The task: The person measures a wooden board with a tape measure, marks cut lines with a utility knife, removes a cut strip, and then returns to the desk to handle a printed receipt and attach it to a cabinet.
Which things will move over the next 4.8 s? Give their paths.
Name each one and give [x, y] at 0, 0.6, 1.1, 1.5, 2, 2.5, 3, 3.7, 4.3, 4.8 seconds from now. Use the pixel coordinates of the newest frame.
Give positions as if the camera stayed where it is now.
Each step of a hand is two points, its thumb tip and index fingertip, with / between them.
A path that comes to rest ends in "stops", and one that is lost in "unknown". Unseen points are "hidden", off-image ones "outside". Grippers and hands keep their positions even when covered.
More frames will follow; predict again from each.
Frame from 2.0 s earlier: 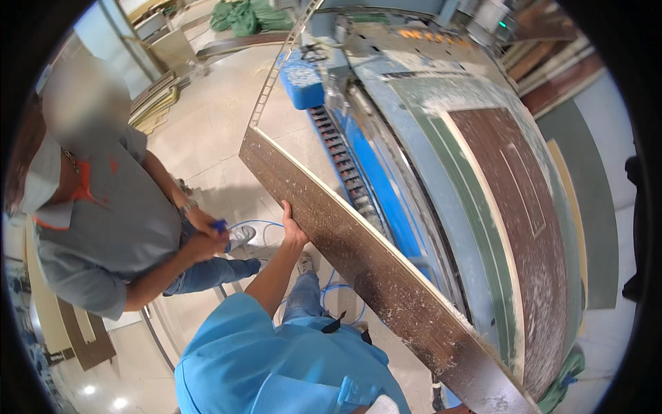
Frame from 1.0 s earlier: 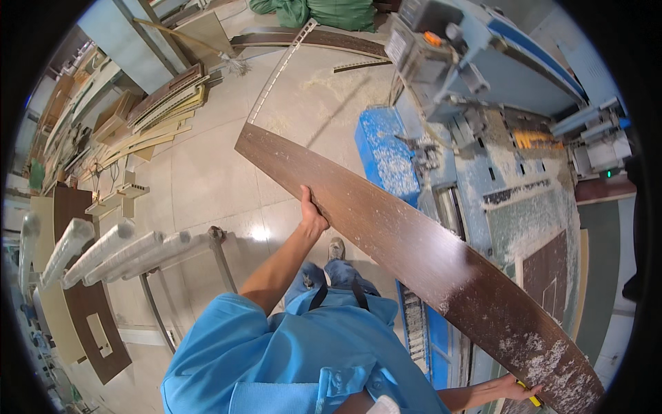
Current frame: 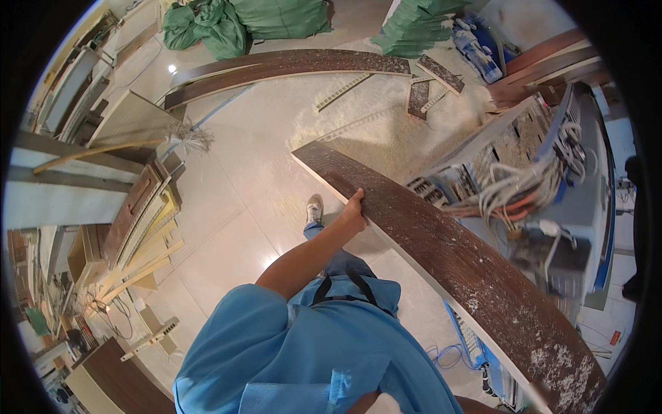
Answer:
long brown wooden plank: [460, 259] [435, 155] [363, 89] [337, 63] [344, 75] [319, 58] [319, 58] [319, 58] [319, 58] hidden
yellow utility knife: hidden [629, 228] [602, 105] [494, 53] [402, 61] [370, 68] [324, 126] [331, 352] [308, 373] [358, 398]
left hand: [360, 187]/[371, 193] [355, 139]/[360, 148] [282, 98]/[289, 104] [237, 68]/[249, 67] [261, 71]/[266, 78] [239, 121]/[244, 130] [280, 74]/[278, 87] [337, 309]/[324, 310] [371, 339]/[376, 328] [415, 395]/[417, 388]
right hand: [563, 377]/[564, 372] [600, 189]/[598, 213] [570, 113]/[582, 96] [487, 43]/[490, 51] [393, 57]/[395, 60] [359, 66]/[360, 69] [312, 123]/[319, 134] [327, 348]/[323, 346] [305, 369]/[301, 365] [358, 397]/[350, 395]

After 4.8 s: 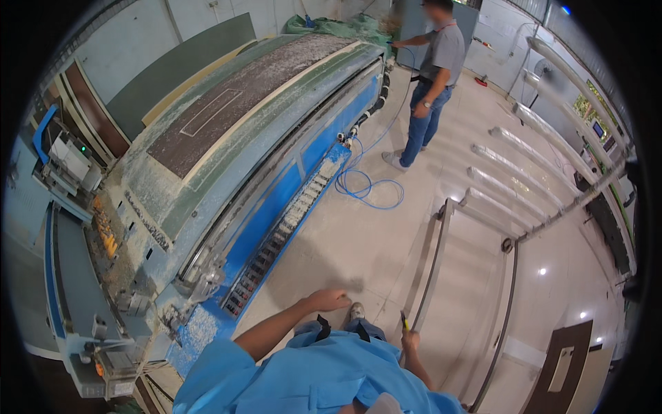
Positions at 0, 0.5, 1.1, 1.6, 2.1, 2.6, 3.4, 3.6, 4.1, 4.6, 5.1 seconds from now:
yellow utility knife: [405, 325] [365, 173] [265, 83] [236, 94] [236, 94] [228, 78] [238, 94] [250, 96] [194, 112] [184, 124] [188, 126]
left hand: [348, 304]/[344, 297] [317, 254]/[315, 255] [258, 164]/[257, 166] [248, 165]/[247, 170] [257, 168]/[257, 173] [258, 168]/[257, 173] [282, 222]/[285, 227] [280, 215]/[284, 221] [286, 217]/[292, 223] [307, 222]/[313, 228] [283, 211]/[289, 217]
right hand: [403, 327]/[404, 335] [368, 178]/[370, 186] [269, 85]/[269, 82] [241, 96]/[243, 98] [239, 98]/[241, 99] [232, 80]/[235, 80] [241, 93]/[240, 94] [252, 91]/[253, 93] [200, 108]/[193, 111] [188, 118]/[183, 125] [192, 121]/[188, 126]

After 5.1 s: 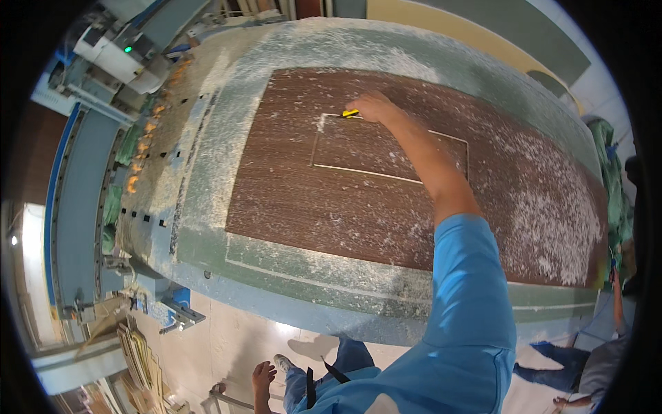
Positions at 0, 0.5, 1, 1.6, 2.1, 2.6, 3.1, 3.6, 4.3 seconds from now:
yellow utility knife: [350, 113] [471, 141] [355, 109] [337, 113] [337, 133] [338, 154] [328, 149] [329, 163] [471, 192]
left hand: [266, 363]/[269, 362] [263, 357]/[265, 357] [274, 382]/[277, 382] [274, 401]/[281, 402] [230, 374]/[236, 377] [232, 362]/[236, 363] [257, 395]/[263, 397] [257, 382]/[260, 381] [304, 238]/[303, 235]
right hand: [364, 111]/[350, 111] [482, 142]/[471, 138] [368, 111]/[365, 113] [332, 102]/[335, 109] [332, 124]/[342, 121] [337, 153]/[340, 155] [340, 147]/[334, 147] [346, 164]/[332, 162] [487, 197]/[471, 190]

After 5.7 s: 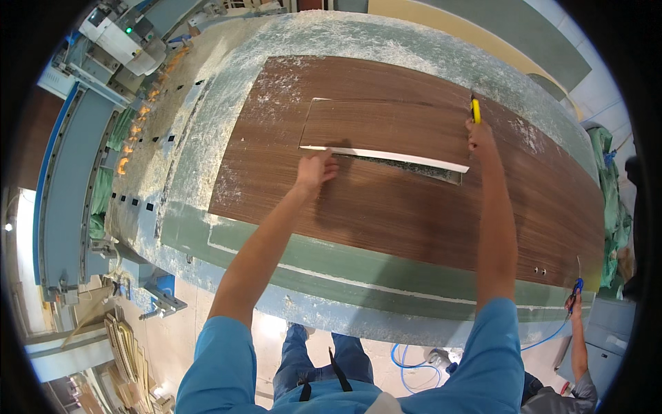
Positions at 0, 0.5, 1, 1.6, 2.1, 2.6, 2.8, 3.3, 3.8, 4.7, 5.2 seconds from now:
yellow utility knife: [476, 111] [479, 114] [437, 102] [337, 95] [354, 86] [314, 99] [311, 98] [318, 105] [316, 95] [452, 140] [507, 111]
small rectangular brown wood panel: [388, 131] [386, 131] [377, 135] [377, 135] [377, 135] [377, 135] [377, 135] [377, 135] [377, 135] [377, 135] [404, 130]
left hand: [331, 145]/[329, 154] [367, 140]/[376, 148] [313, 162]/[306, 158] [304, 178]/[298, 173] [308, 179]/[300, 173] [310, 179]/[302, 173] [310, 179]/[303, 174] [309, 181]/[302, 175] [308, 180]/[302, 174] [305, 179]/[299, 173] [377, 133]/[393, 143]
right hand: [464, 122]/[466, 121] [467, 132]/[470, 121] [434, 111]/[437, 104] [344, 100]/[347, 95] [369, 90]/[364, 85] [318, 94]/[314, 90] [314, 93]/[313, 89] [322, 99]/[320, 97] [322, 84]/[321, 81] [452, 151]/[458, 156] [488, 124]/[489, 127]

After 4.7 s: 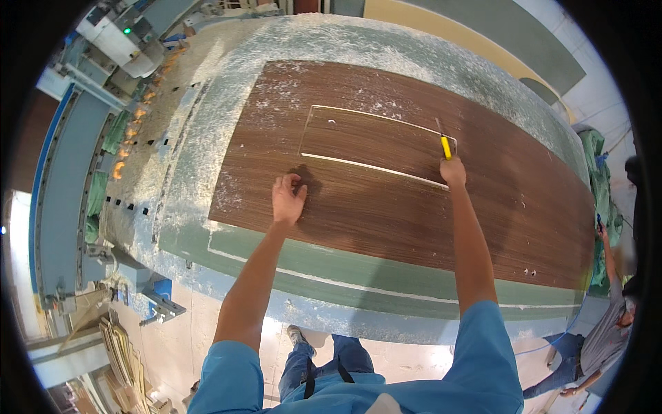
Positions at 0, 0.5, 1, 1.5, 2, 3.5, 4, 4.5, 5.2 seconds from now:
yellow utility knife: [446, 147] [501, 124] [499, 252] [234, 345] [177, 392] [106, 266] [136, 341] [168, 379] outside
small rectangular brown wood panel: [376, 143] [402, 140] [356, 227] [208, 385] [174, 409] [136, 174] [136, 174] hidden hidden
left hand: [304, 186]/[298, 180] [376, 143]/[391, 152] [358, 264]/[345, 238] [208, 391]/[212, 382] [175, 408]/[179, 401] [123, 359]/[128, 359] [112, 327]/[117, 325] [177, 377]/[182, 384] [265, 401]/[272, 395]
right hand: [446, 158]/[452, 162] [483, 136]/[484, 138] [485, 258]/[477, 241] [218, 338]/[225, 341] [175, 396]/[180, 395] [105, 271]/[110, 274] [134, 345]/[139, 348] [163, 381]/[168, 380] outside

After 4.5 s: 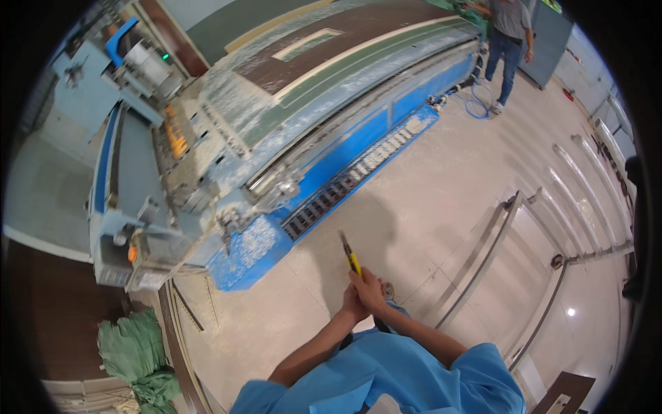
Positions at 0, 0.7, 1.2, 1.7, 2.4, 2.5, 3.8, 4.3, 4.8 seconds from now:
yellow utility knife: [354, 262] [499, 232] [546, 156] [562, 117] [567, 99] [568, 97] [562, 80] [561, 98] [570, 82]
left hand: [363, 288]/[374, 278] [426, 171]/[424, 170] [537, 142]/[535, 151] [560, 112]/[564, 118] [569, 99]/[570, 99] [570, 98]/[571, 97] [563, 79]/[564, 85] [558, 90]/[558, 95] [569, 79]/[569, 82]
right hand: [352, 271]/[356, 276] [501, 229]/[493, 241] [545, 156]/[549, 157] [566, 117]/[565, 118] [577, 110]/[583, 114] [577, 107]/[582, 111] [589, 107]/[588, 110] [591, 107]/[588, 109] [598, 112]/[595, 112]

